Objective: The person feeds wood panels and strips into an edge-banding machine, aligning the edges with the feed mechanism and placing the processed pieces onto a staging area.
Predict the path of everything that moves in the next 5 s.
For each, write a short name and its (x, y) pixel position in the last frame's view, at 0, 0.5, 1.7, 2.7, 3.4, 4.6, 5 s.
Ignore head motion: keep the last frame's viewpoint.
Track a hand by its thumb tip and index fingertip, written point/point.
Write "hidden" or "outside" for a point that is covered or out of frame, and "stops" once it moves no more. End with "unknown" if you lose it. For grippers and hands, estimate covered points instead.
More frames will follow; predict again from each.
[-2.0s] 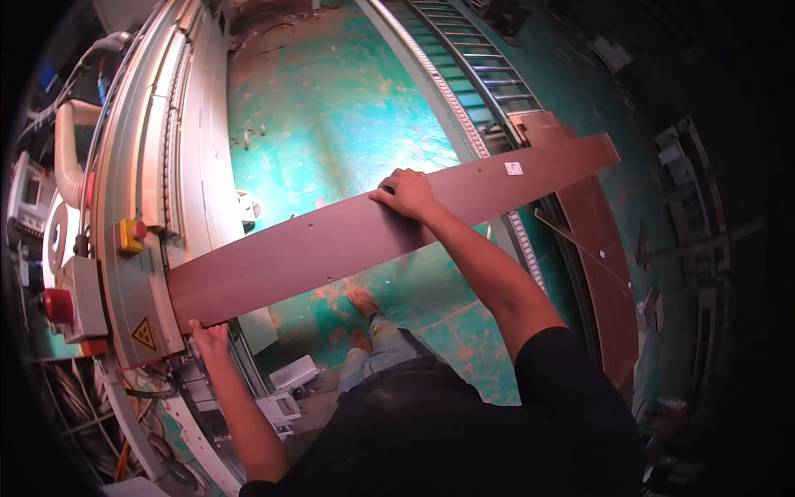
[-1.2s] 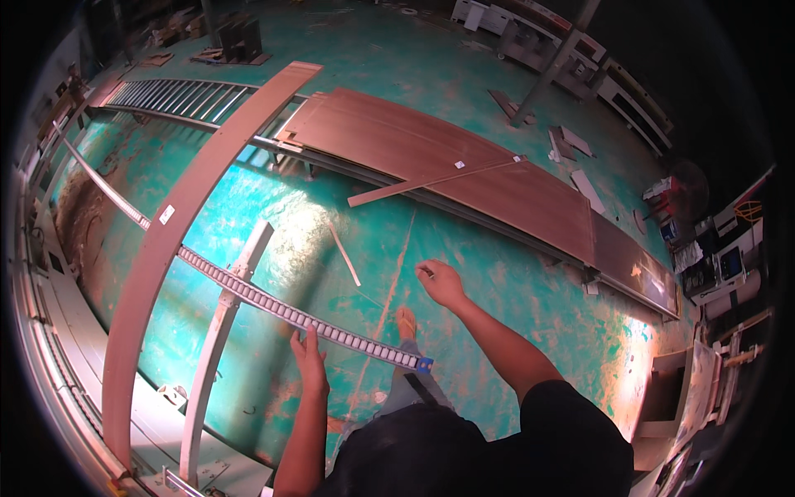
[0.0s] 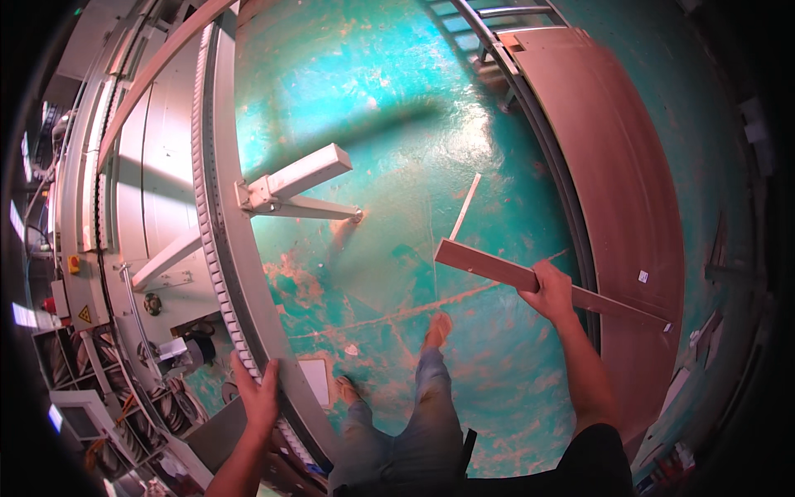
narrow wood strip: (565, 291) (382, 359) (160, 334) (158, 347) (163, 347) (158, 345) (165, 338)
left hand: (272, 363)/(241, 345) (283, 355)/(266, 326) (221, 348)/(222, 342) (143, 354)/(154, 353) (140, 356)/(150, 351) (143, 358)/(152, 355) (138, 348)/(149, 347)
right hand: (521, 288)/(535, 276) (238, 460)/(296, 451) (130, 351)/(147, 358) (144, 347)/(160, 354) (149, 354)/(164, 349) (133, 350)/(144, 348) (129, 340)/(140, 338)

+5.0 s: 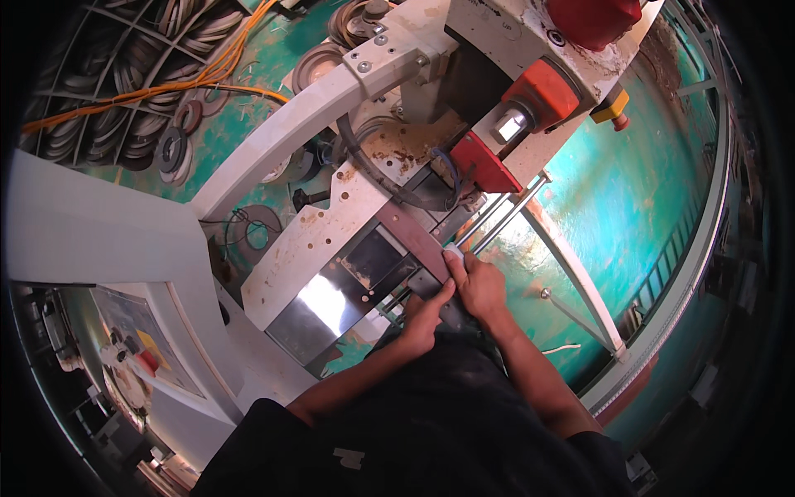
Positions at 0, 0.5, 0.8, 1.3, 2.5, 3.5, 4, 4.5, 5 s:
narrow wood strip: (432, 255) (575, 297) (598, 276) (714, 255) (714, 255) (714, 255) hidden hidden hidden
large wide wood panel: hidden hidden (554, 444) (554, 444) (554, 444) (554, 444) (571, 397) (575, 403) (571, 409)
left hand: (451, 283)/(449, 282) (498, 237)/(490, 241) (516, 198)/(506, 206) (495, 291)/(486, 275) (553, 396)/(550, 380) (623, 403)/(620, 402) (639, 349)/(639, 339) (645, 350)/(641, 345) (668, 371)/(668, 370)
right hand: (450, 257)/(467, 274) (502, 208)/(512, 229) (533, 172)/(539, 182) (569, 360)/(573, 355) (563, 454)/(561, 452) (579, 443)/(577, 440) (536, 445)/(533, 442) (552, 437)/(549, 434) (580, 465)/(576, 465)

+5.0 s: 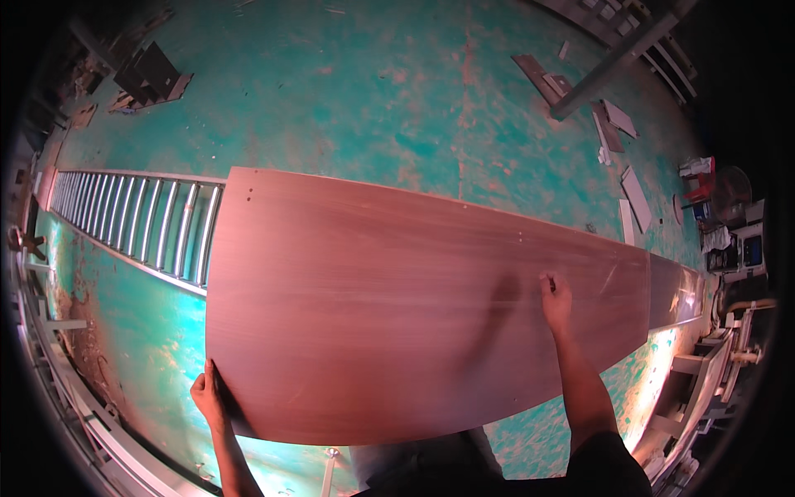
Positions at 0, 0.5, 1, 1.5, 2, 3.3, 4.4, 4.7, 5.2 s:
large wide wood panel: (435, 311) (409, 364) (445, 435) (464, 493) outside outside outside outside outside
left hand: (207, 363)/(210, 391) outside outside outside outside outside outside outside outside
right hand: (543, 278)/(545, 277) (573, 226)/(565, 248) (569, 308)/(560, 312) (540, 413)/(542, 382) outside/(486, 469) outside unknown

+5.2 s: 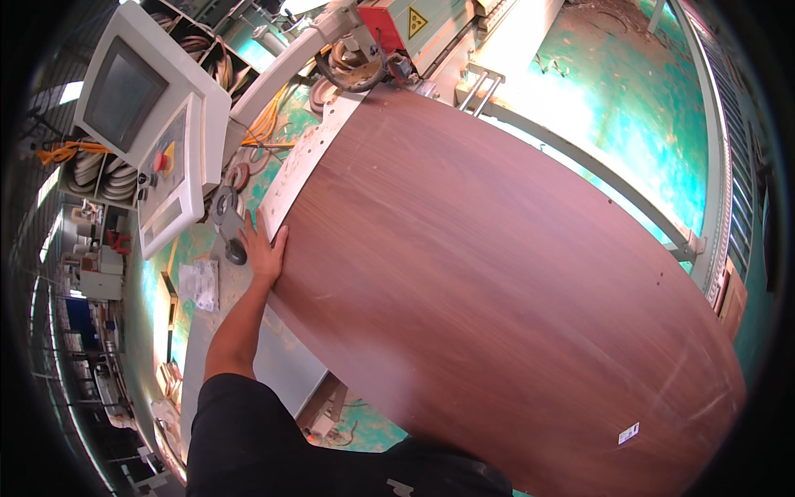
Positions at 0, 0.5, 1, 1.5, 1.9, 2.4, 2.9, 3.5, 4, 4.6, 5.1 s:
large wide wood panel: (497, 298) (516, 273) (627, 276) (700, 295) (689, 44) stops
long medium-width wood board: hidden hidden hidden hidden hidden hidden hidden (703, 415) (707, 411) (725, 403) hidden
left hand: (285, 230)/(257, 211) (300, 205)/(270, 186) (320, 149)/(294, 137) (440, 135)/(414, 114) (624, 275)/(615, 237) (672, 372)/(670, 361) (694, 377)/(686, 381) (686, 373)/(678, 371) (694, 383)/(687, 383) (708, 423)/(699, 427) unknown

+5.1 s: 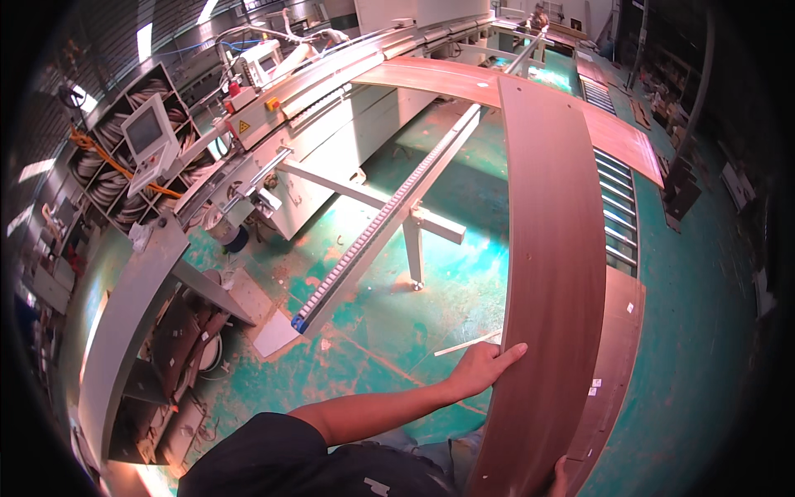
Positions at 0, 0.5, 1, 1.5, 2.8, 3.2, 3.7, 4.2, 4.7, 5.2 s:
long medium-width wood board: (553, 311) (320, 260) (235, 237) (213, 233) (247, 247) (227, 223) (248, 232) (274, 226) (299, 220) (326, 202)
left hand: (522, 347)/(499, 376) (352, 276)/(357, 306) (256, 261)/(270, 286) (229, 266)/(242, 284) (217, 251)/(221, 261) (204, 229)/(207, 243) (207, 221)/(214, 230) (220, 207)/(227, 215) (233, 192)/(239, 199) (248, 174)/(255, 182)
right hand: (561, 450)/(543, 451) (469, 376)/(456, 385) (384, 291)/(407, 319) (310, 260)/(344, 282) (399, 404)/(431, 403) (317, 334)/(354, 337) (344, 344)/(378, 344) (399, 308)/(423, 311) (438, 300)/(457, 305) (461, 255)/(468, 266)

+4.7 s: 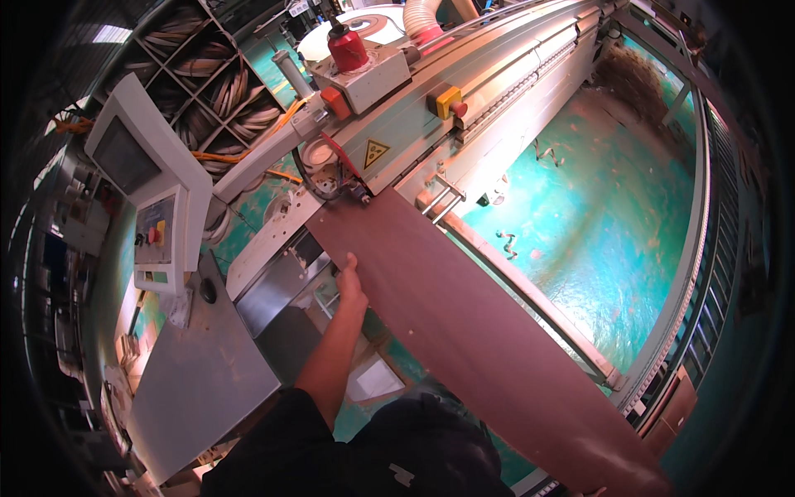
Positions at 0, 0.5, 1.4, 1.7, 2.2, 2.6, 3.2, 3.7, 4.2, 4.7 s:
long medium-width wood board: (478, 342) (520, 322) (699, 390) stops
small narrow wood panel: hidden hidden (613, 493) (613, 493) (613, 493) (613, 493) outside outside outside outside
left hand: (349, 253)/(355, 255) (376, 217)/(385, 224) (570, 302)/(565, 301) (587, 463)/(577, 461) (579, 470)/(573, 471) (600, 482)/(598, 478) (606, 483)/(608, 473) outside outside/(596, 496) outside
right hand: (600, 482)/(606, 477) (635, 450)/(630, 446) outside outside outside outside outside outside outside outside

